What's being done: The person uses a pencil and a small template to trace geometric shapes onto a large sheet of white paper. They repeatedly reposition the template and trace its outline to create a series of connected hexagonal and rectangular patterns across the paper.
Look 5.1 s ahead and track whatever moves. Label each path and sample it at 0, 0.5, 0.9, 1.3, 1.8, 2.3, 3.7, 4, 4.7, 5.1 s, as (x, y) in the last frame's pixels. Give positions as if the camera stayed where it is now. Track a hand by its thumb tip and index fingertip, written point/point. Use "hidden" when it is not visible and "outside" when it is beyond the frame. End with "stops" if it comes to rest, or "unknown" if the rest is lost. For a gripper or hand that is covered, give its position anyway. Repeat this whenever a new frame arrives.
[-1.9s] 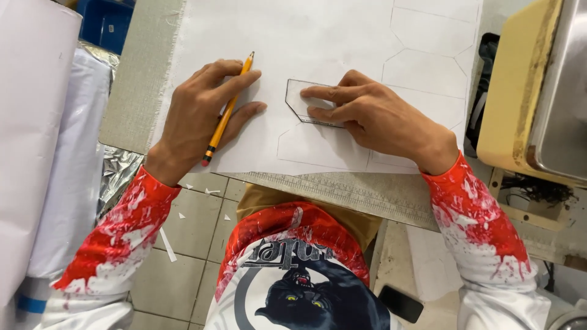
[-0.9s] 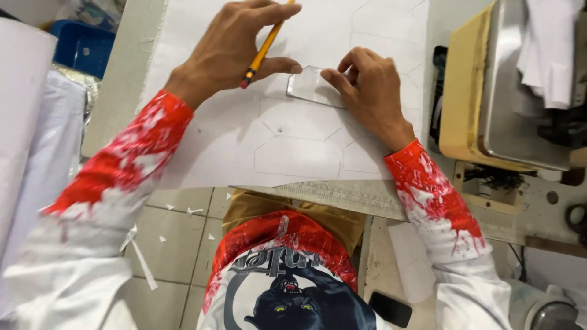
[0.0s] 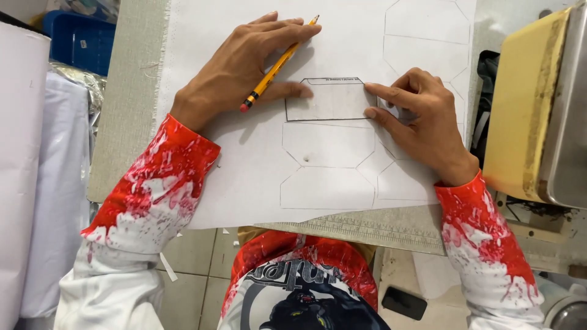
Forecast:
left hand: (312, 94)/(318, 29) (309, 107)/(321, 32) (310, 109)/(322, 33) (311, 108)/(322, 33) (309, 107)/(320, 33) (310, 104)/(319, 33) (304, 115)/(319, 33) stops
right hand: (367, 111)/(368, 87) (370, 113)/(369, 96) (370, 114)/(368, 98) (370, 114)/(369, 100) (369, 116)/(370, 99) (368, 116)/(369, 99) (369, 116)/(369, 97) (370, 115)/(363, 103) (370, 117)/(355, 111) (370, 117)/(353, 111)

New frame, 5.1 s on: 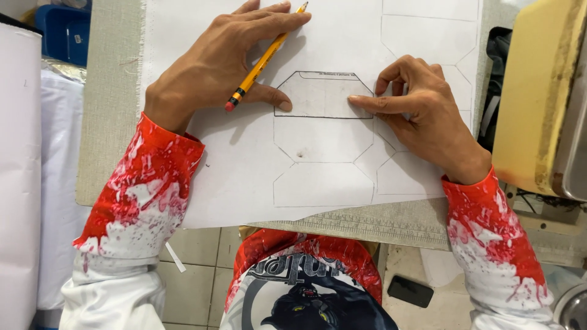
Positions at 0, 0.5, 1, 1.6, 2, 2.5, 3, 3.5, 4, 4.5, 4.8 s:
yellow pencil: (267, 56) (268, 58) (270, 64) (333, 90) (333, 90) (327, 85) (351, 66) (423, 32) (452, 65) (443, 83) (447, 92)
left hand: (294, 107)/(309, 16) (295, 108)/(310, 18) (296, 109)/(314, 27) (317, 101)/(310, 85) (328, 124)/(337, 102) (332, 136)/(339, 114) (348, 142)/(349, 114) (368, 166)/(363, 113) (371, 169)/(363, 112) stops
right hand: (367, 106)/(348, 101) (365, 106)/(348, 101) (368, 108)/(343, 110) (363, 113)/(339, 109) (358, 118)/(338, 109) (349, 121)/(344, 106) (372, 105)/(351, 88) (421, 71)/(406, 42) (474, 45)/(437, 36) (406, 70)/(400, 50) (372, 78)/(398, 85)

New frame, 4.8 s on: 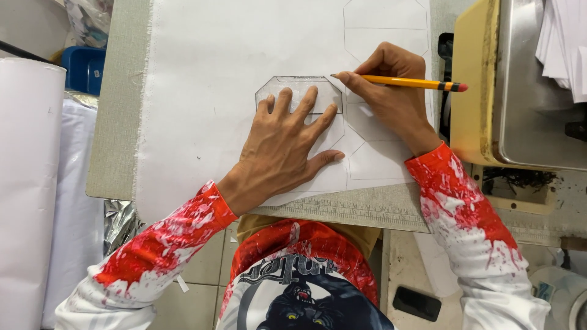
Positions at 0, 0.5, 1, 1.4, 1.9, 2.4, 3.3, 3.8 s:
yellow pencil: (399, 82) (390, 83) (404, 90) (412, 92) (408, 99) (410, 103) (373, 61) (332, 48)
right hand: (336, 74)/(358, 79) (338, 73)/(349, 79) (350, 82)/(360, 88) (355, 86)/(366, 93) (353, 92)/(366, 100) (354, 104)/(365, 111) (309, 69)/(319, 67) (282, 66)/(288, 64)

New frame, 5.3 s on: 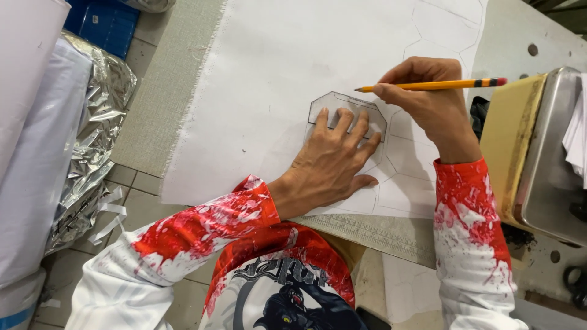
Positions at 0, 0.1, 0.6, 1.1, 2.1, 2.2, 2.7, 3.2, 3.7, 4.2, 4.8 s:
yellow pencil: (430, 85) (411, 76) (374, 62) (371, 62) (373, 57) (370, 56) (396, 112) (384, 121) (358, 134) (361, 135) (264, 137)
small translucent six-sided template: (348, 116) (347, 116) (346, 116) (346, 116) (346, 116) (346, 116) (345, 114) (358, 126) (351, 123) (342, 124) (347, 117)
left hand: (377, 184)/(374, 129) (377, 185)/(371, 131) (375, 182)/(366, 134) (375, 181)/(365, 135) (376, 181)/(365, 133) (377, 181)/(367, 133) (375, 176)/(367, 140) (348, 122)/(364, 100) (327, 105)/(351, 100) (343, 112)/(354, 102) (304, 122)/(307, 109)
right hand: (371, 88)/(377, 85) (354, 87)/(359, 81) (327, 83)/(331, 85) (326, 84)/(330, 85) (328, 82)/(331, 85) (326, 80)/(329, 81) (369, 109)/(362, 101) (369, 117)/(364, 111) (357, 133)/(362, 101) (354, 130)/(348, 134) (360, 127)/(321, 123)

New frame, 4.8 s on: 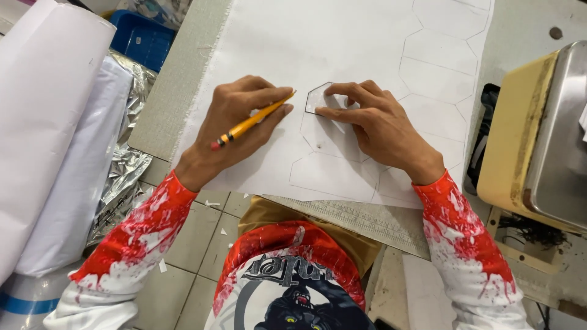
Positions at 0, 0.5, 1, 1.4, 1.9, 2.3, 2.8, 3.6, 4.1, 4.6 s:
yellow pencil: (254, 119) (279, 128) (282, 129) (282, 130) (280, 140) (282, 127) (262, 95) (244, 160) (285, 91) (307, 75)
small translucent six-sided template: (341, 104) (341, 104) (343, 104) (344, 104) (344, 104) (344, 103) (350, 95) (378, 165) (356, 118) (346, 116)
large white paper sheet: (339, 85) (339, 85) (339, 85) (339, 85) (339, 85) (339, 85) (339, 85) (330, 121) stops
left hand: (292, 105)/(294, 92) (302, 107)/(305, 106) (303, 106)/(306, 106) (300, 108)/(306, 111) (298, 118)/(306, 118) (301, 112)/(307, 113) (295, 81)/(299, 63) (273, 146)/(284, 128) (323, 90)/(316, 83) (338, 101)/(345, 69)
right hand: (355, 114)/(314, 109) (354, 116)/(315, 111) (354, 115)/(315, 111) (354, 117)/(315, 111) (352, 116)/(316, 111) (353, 116)/(315, 111) (356, 114)/(327, 102) (383, 177)/(392, 143) (343, 123)/(384, 107) (371, 122)/(378, 103)

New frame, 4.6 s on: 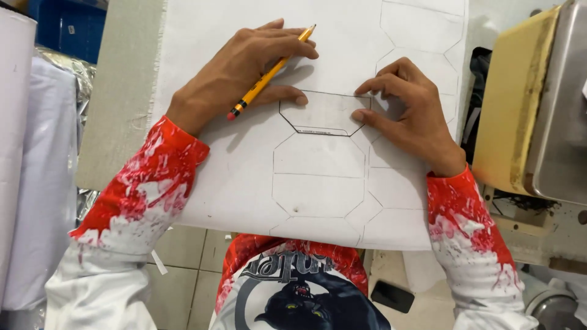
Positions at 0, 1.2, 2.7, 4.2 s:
left hand: (313, 99)/(315, 60) (309, 112)/(318, 59) stops
right hand: (353, 113)/(358, 91) (346, 122)/(359, 95) (346, 122)/(358, 96) (352, 116)/(332, 104)

